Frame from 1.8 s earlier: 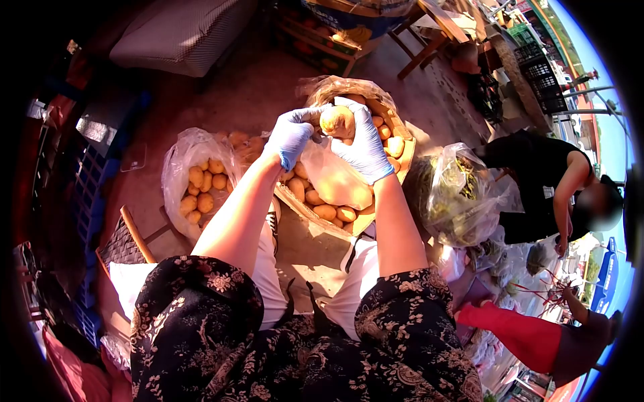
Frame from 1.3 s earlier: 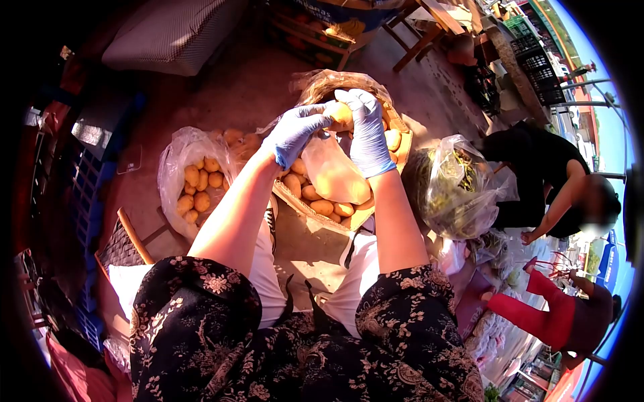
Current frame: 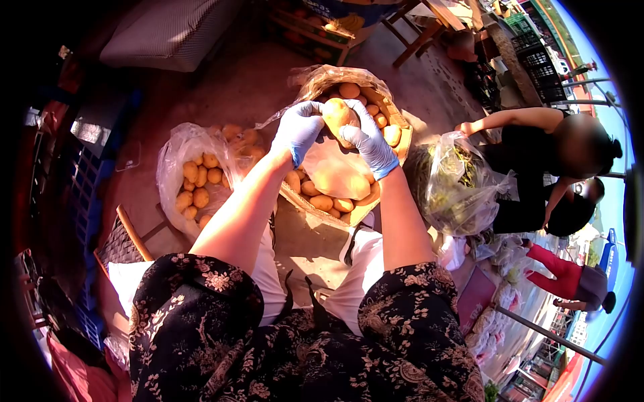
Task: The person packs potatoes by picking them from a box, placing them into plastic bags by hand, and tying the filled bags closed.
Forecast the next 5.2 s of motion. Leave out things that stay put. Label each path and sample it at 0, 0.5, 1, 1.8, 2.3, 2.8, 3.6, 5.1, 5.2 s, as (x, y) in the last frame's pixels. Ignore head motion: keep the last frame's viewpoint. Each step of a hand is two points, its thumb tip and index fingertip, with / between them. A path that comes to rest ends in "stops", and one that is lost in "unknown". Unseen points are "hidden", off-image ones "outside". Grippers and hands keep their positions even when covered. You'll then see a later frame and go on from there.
clear plastic bag of potatoes: (335, 169) (335, 169) (335, 169) (339, 166) (326, 178) (343, 170) (351, 188) (351, 188) (343, 184)
large oblong potato: (339, 120) (341, 121) (341, 133) (390, 143) (328, 177) hidden hidden hidden hidden
oval potato: hidden hidden hidden hidden hidden hidden (393, 162) (391, 150) (360, 168)
left hand: (326, 116)/(331, 111) (332, 98)/(339, 100) (338, 109)/(344, 108) (326, 98)/(326, 94) (309, 135)/(305, 138) (323, 119)/(330, 119) (384, 148)/(383, 140) (356, 136)/(368, 127) (342, 124)/(351, 117)
right hand: (339, 130)/(335, 105) (352, 125)/(337, 107) (349, 132)/(334, 124) (377, 150)/(398, 134) (328, 173)/(332, 177) (377, 149)/(381, 150) (399, 149)/(373, 152) (389, 147)/(378, 142) (351, 167)/(354, 157)

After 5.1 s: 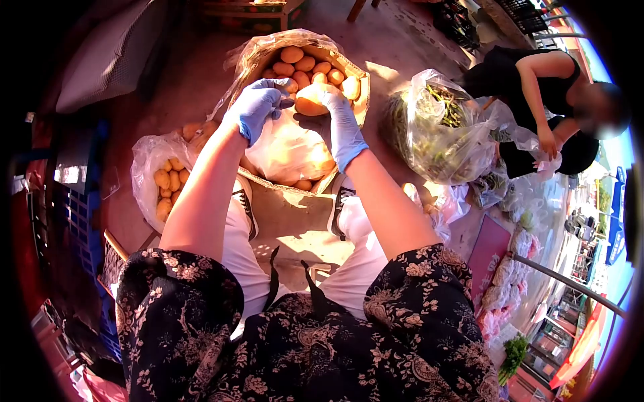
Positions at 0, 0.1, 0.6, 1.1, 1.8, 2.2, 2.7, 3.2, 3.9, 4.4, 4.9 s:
clear plastic bag of potatoes: (289, 151) (281, 152) (298, 133) (303, 130) (294, 154) (294, 154) (294, 154) (288, 140) (294, 135) (282, 158) (277, 148)
oval potato: (314, 99) (292, 130) (291, 114) hidden hidden hidden hidden hidden hidden hidden hidden
long potato: hidden hidden hidden (337, 99) (324, 106) (308, 101) (308, 101) (292, 129) hidden hidden hidden
oval yellow potato: hidden hidden hidden hidden hidden hidden hidden hidden (320, 87) (310, 112) (279, 149)
left hand: (277, 97)/(291, 83) (261, 89)/(274, 80) (265, 84)/(279, 81) (284, 84)/(296, 84) (305, 102)/(312, 84) (314, 106)/(309, 79) (303, 101)/(302, 80) (254, 93)/(264, 89) (270, 96)/(277, 92) (287, 100)/(296, 95) (241, 156)/(230, 156)
right hand: (320, 98)/(313, 97) (290, 132)/(298, 119) (338, 98)/(340, 93) (339, 102)/(335, 91) (336, 118)/(335, 93) (332, 110)/(328, 91) (312, 104)/(311, 95) (305, 117)/(306, 115) (314, 96)/(327, 84) (304, 123)/(310, 92) (280, 139)/(278, 143)

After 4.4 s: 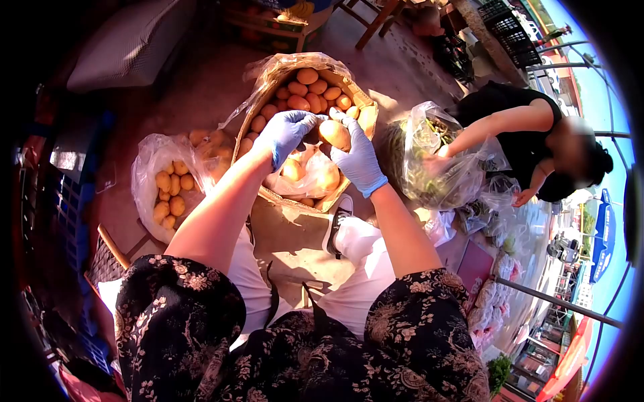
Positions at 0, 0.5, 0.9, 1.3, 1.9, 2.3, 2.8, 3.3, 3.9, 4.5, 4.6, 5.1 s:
clear plastic bag of potatoes: (304, 174) (292, 164) (299, 156) (305, 160) (298, 160) (285, 160) (284, 161) (295, 148) (305, 151) (298, 162) stops
oval yellow potato: (335, 135) (291, 165) hidden hidden hidden hidden hidden hidden hidden hidden hidden hidden
small yellow potato: hidden hidden (306, 115) (323, 103) (304, 111) (279, 109) (278, 111) (299, 147) (301, 148) hidden hidden hidden
round potato: hidden hidden hidden hidden hidden hidden hidden (325, 114) (332, 115) (305, 121) stops
left hand: (317, 121)/(323, 117) (261, 167)/(247, 166) (283, 140)/(285, 153) (286, 134)/(292, 137) (293, 119)/(292, 120) (267, 119)/(269, 117) (267, 124)/(269, 119) (262, 109)/(269, 102) (285, 117)/(292, 115) (301, 124)/(303, 128) (299, 128)/(303, 133) (291, 125)/(300, 125)
right hand: (329, 144)/(337, 116) (294, 156)/(291, 160) (296, 123)/(310, 120) (332, 106)/(312, 100) (308, 115)/(298, 112) (286, 107)/(274, 114) (287, 110)/(275, 115) (296, 144)/(294, 144) (328, 118)/(331, 112) (310, 110)/(299, 113) (309, 113)/(300, 115) (312, 109)/(291, 115)

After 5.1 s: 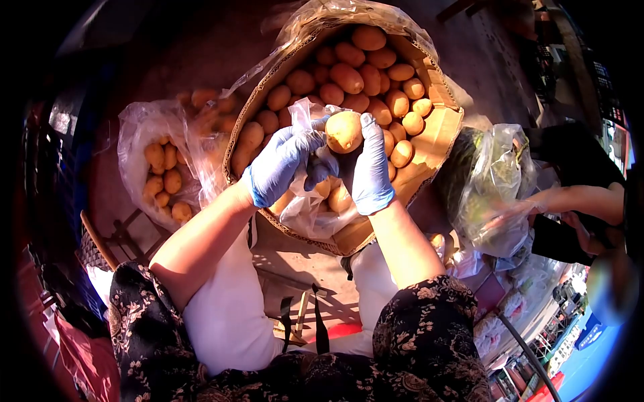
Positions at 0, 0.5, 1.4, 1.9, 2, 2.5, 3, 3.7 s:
clear plastic bag of potatoes: (317, 199) (313, 199) (313, 175) (345, 177) (349, 179) (326, 188) (321, 189) (326, 180)
round potato: (344, 132) (338, 131) (372, 115) hidden hidden hidden hidden hidden
plump yellow potato: hidden hidden hidden hidden (391, 171) (361, 143) (346, 142) hidden
left hand: (321, 139)/(339, 135) (321, 144)/(332, 140) (252, 91)/(279, 75) (288, 106)/(325, 98) (303, 112)/(339, 109) (346, 154)/(358, 144) (322, 159)/(336, 160) (296, 116)/(316, 105)
right hand: (368, 112)/(327, 110) (356, 112)/(324, 120) (391, 100)/(350, 110) (384, 133)/(387, 129) (397, 150)/(399, 143) (352, 169)/(359, 125) (333, 169)/(343, 122) (335, 133)/(334, 132)

